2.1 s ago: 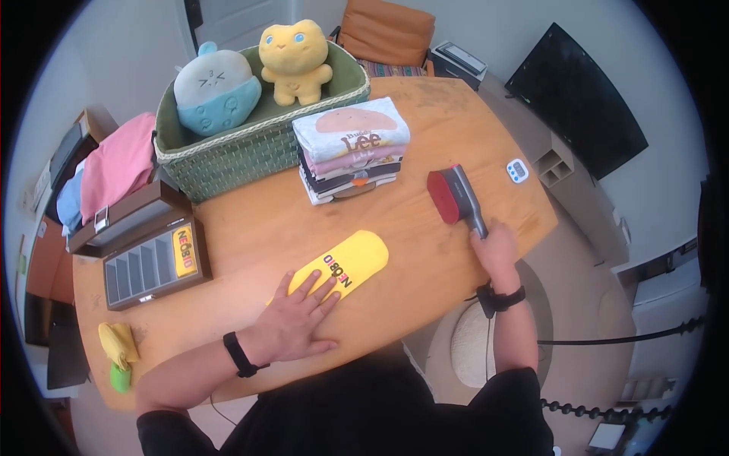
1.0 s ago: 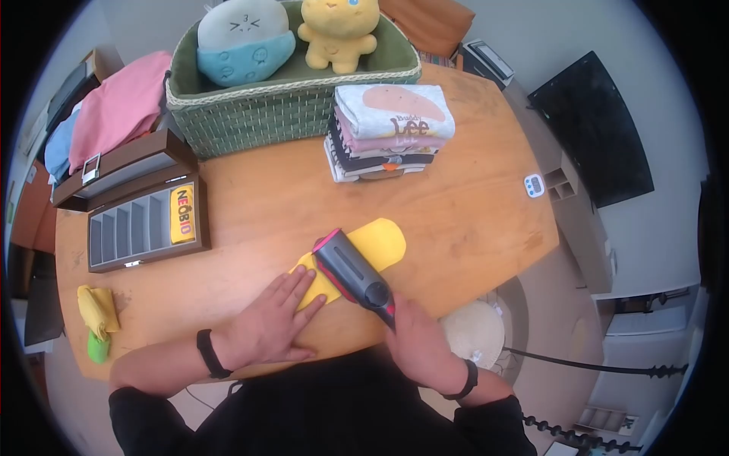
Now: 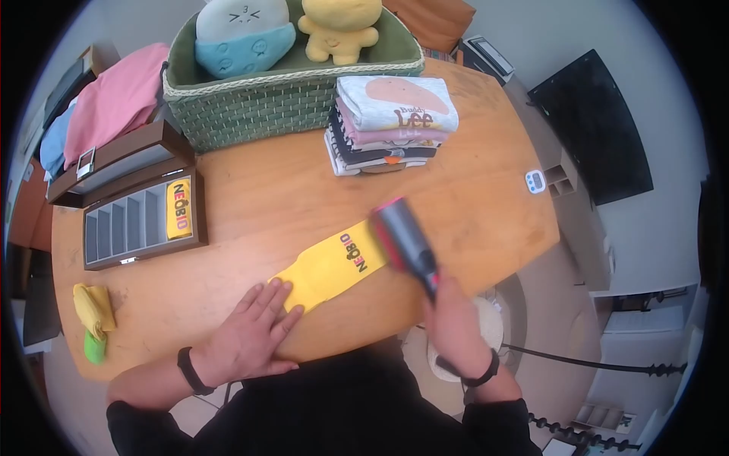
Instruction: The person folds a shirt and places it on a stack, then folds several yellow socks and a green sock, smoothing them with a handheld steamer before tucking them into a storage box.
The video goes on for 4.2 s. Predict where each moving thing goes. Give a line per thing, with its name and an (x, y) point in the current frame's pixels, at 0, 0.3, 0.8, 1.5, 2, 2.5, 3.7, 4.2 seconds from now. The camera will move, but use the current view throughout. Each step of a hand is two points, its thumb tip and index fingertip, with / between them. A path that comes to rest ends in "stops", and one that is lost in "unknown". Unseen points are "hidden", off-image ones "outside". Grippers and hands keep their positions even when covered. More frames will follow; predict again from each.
gray and pink handheld steamer: (407, 239) (410, 234) (315, 260) (315, 291) (312, 288) (399, 243) (467, 204) (467, 204)
yellow NEOBIO sock: (339, 262) (339, 262) (339, 262) (339, 262) (339, 262) (339, 262) (344, 258) (339, 244)
left hand: (295, 367)/(296, 308) (296, 365)/(295, 307) (289, 361)/(286, 309) (285, 360)/(282, 308) (286, 360)/(285, 307) (296, 351)/(291, 301) (290, 300)/(299, 292) (289, 238)/(306, 231)
right hand: (427, 301)/(436, 267) (426, 297)/(438, 258) (370, 320)/(365, 279) (362, 349)/(362, 305) (361, 350)/(365, 303) (420, 305)/(434, 264) (398, 264)/(387, 244) (412, 245)/(406, 236)

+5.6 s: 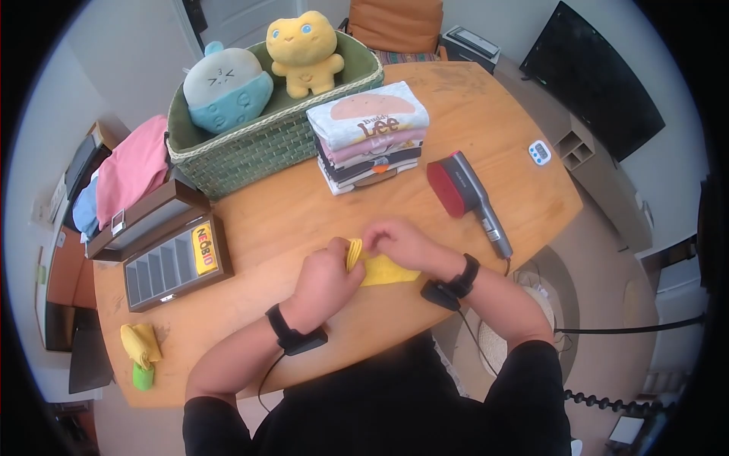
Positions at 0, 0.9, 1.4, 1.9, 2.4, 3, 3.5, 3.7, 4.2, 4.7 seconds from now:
yellow NEOBIO sock: (380, 268) (347, 275) (341, 271) (336, 264) (331, 265) (328, 264) (326, 263) (328, 263) (326, 256) (330, 256)
left hand: (358, 262)/(347, 248) (332, 253)/(333, 230) (339, 282)/(338, 265) (333, 272)/(338, 261) (333, 269)/(336, 260) (324, 256)/(328, 247) (332, 266)/(332, 256) (329, 257)/(328, 249) (320, 243)/(316, 239) (329, 255)/(328, 248)
right hand: (373, 249)/(363, 246) (396, 302)/(377, 287) (388, 291)/(375, 284) (378, 280)/(364, 267) (371, 273)/(360, 269) (364, 268)/(350, 262) (359, 264)/(353, 257) (363, 267)/(353, 260) (348, 248)/(345, 241) (354, 255)/(358, 239)

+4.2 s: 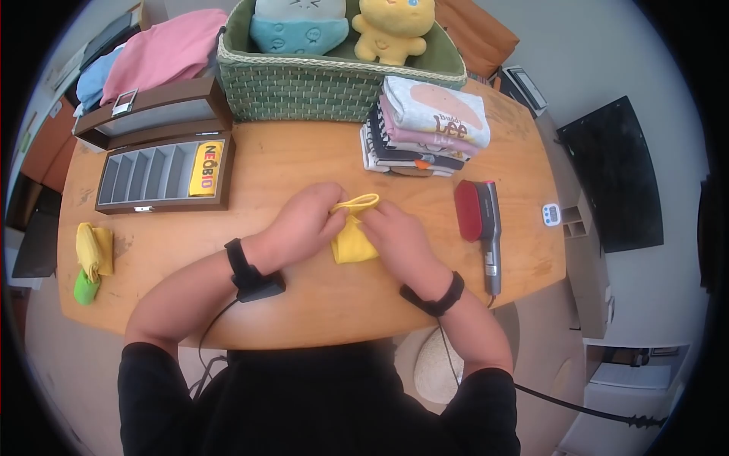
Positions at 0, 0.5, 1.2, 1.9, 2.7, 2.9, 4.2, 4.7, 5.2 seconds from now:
left hand: (343, 213)/(338, 207) (345, 228)/(346, 221) (345, 223)/(347, 218) (348, 244)/(346, 242) (349, 226)/(344, 229) (347, 228)/(342, 230) (343, 244)/(346, 239) (346, 241)/(349, 221) (347, 239)/(349, 228)
right hand: (365, 228)/(364, 221) (369, 238)/(380, 224) (381, 257)/(381, 247) (379, 255)/(381, 248) (371, 253)/(366, 244) (369, 243)/(367, 238) (361, 237)/(369, 228) (365, 237)/(365, 232) (363, 240)/(364, 236)

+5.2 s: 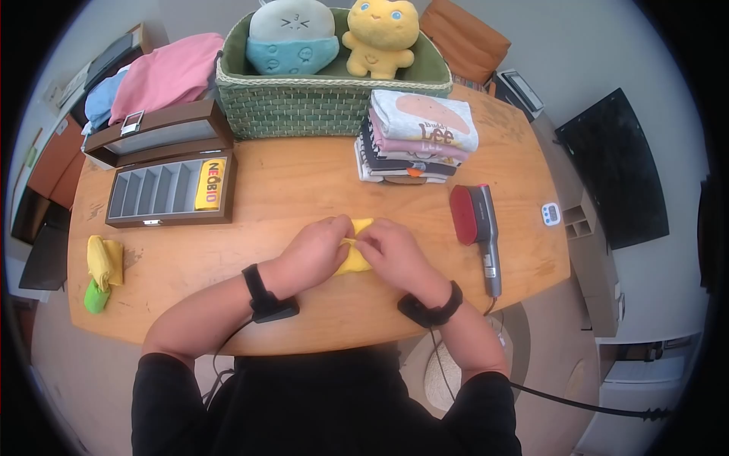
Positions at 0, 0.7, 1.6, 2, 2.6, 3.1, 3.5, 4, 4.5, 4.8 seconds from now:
yellow NEOBIO sock: (355, 247) (356, 245) (343, 249) (346, 247) (344, 244) (338, 237) (348, 238) (347, 233) (334, 231) (324, 240)
left hand: (343, 247)/(345, 236) (343, 244)/(335, 236) (331, 257)/(336, 244) (334, 243)/(333, 233) (330, 270)/(329, 265) (336, 299)/(349, 264) (353, 298)/(347, 255) (350, 300)/(346, 271) (351, 305)/(351, 264) (354, 303)/(352, 264)
right hand: (359, 247)/(360, 244) (369, 249)/(378, 250) (349, 260)/(358, 253) (352, 249)/(365, 252) (361, 251)/(364, 252) (355, 250)/(363, 251) (368, 258)/(376, 256) (354, 256)/(363, 253) (345, 243)/(350, 244) (331, 232)/(334, 230)

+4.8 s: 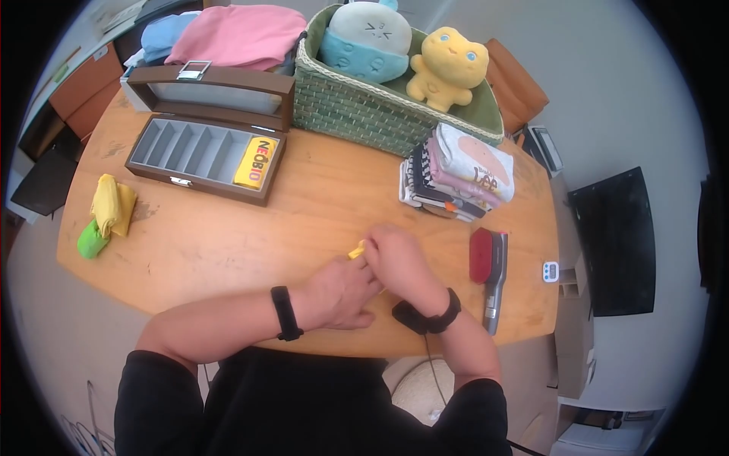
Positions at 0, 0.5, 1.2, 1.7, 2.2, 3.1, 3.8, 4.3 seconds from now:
yellow NEOBIO sock: (358, 250) (382, 254) (391, 255) (376, 257) (384, 260) (386, 263) (386, 276) (390, 273)
left hand: (371, 316)/(376, 278) (381, 305)/(390, 294) (379, 293)/(382, 290) (358, 293)/(369, 281) (365, 263)/(374, 256) (376, 276)/(374, 267) (384, 268)/(382, 258) (382, 278)/(387, 271)
right hand: (367, 243)/(369, 242) (364, 285)/(361, 280) (362, 286)/(359, 275) (400, 264)/(402, 254) (382, 289)/(393, 284) (393, 280)/(394, 263) (401, 288)/(403, 278) (391, 285)/(392, 272)

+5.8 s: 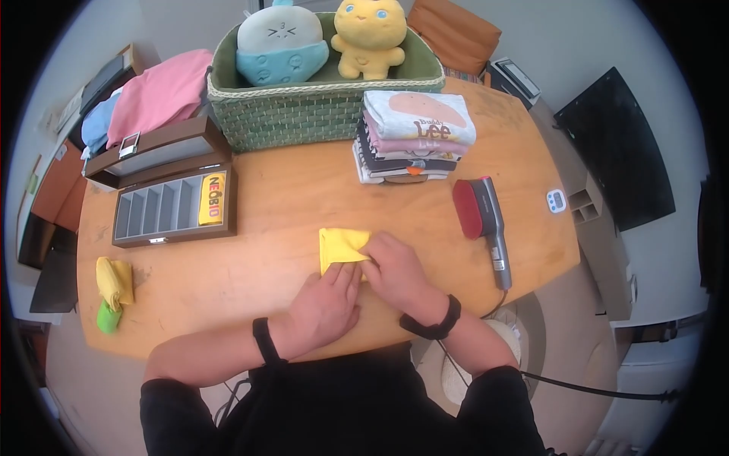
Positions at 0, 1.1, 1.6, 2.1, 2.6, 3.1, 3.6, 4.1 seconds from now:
yellow NEOBIO sock: (343, 250) (332, 241) (350, 246) (337, 235) (335, 242) (343, 235) (346, 250) (347, 254)
left hand: (355, 307)/(355, 269) (365, 311)/(356, 276) (356, 301)/(355, 280) (368, 305)/(351, 278) (355, 311)/(346, 264) (351, 310)/(347, 282) (350, 302)/(344, 276) (334, 244)/(325, 237)
right hand: (367, 262)/(365, 253) (345, 247)/(344, 240) (356, 285)/(359, 281) (337, 247)/(347, 247) (341, 241)/(350, 240) (323, 259)/(332, 257) (361, 239)/(358, 229) (356, 242)/(352, 226)

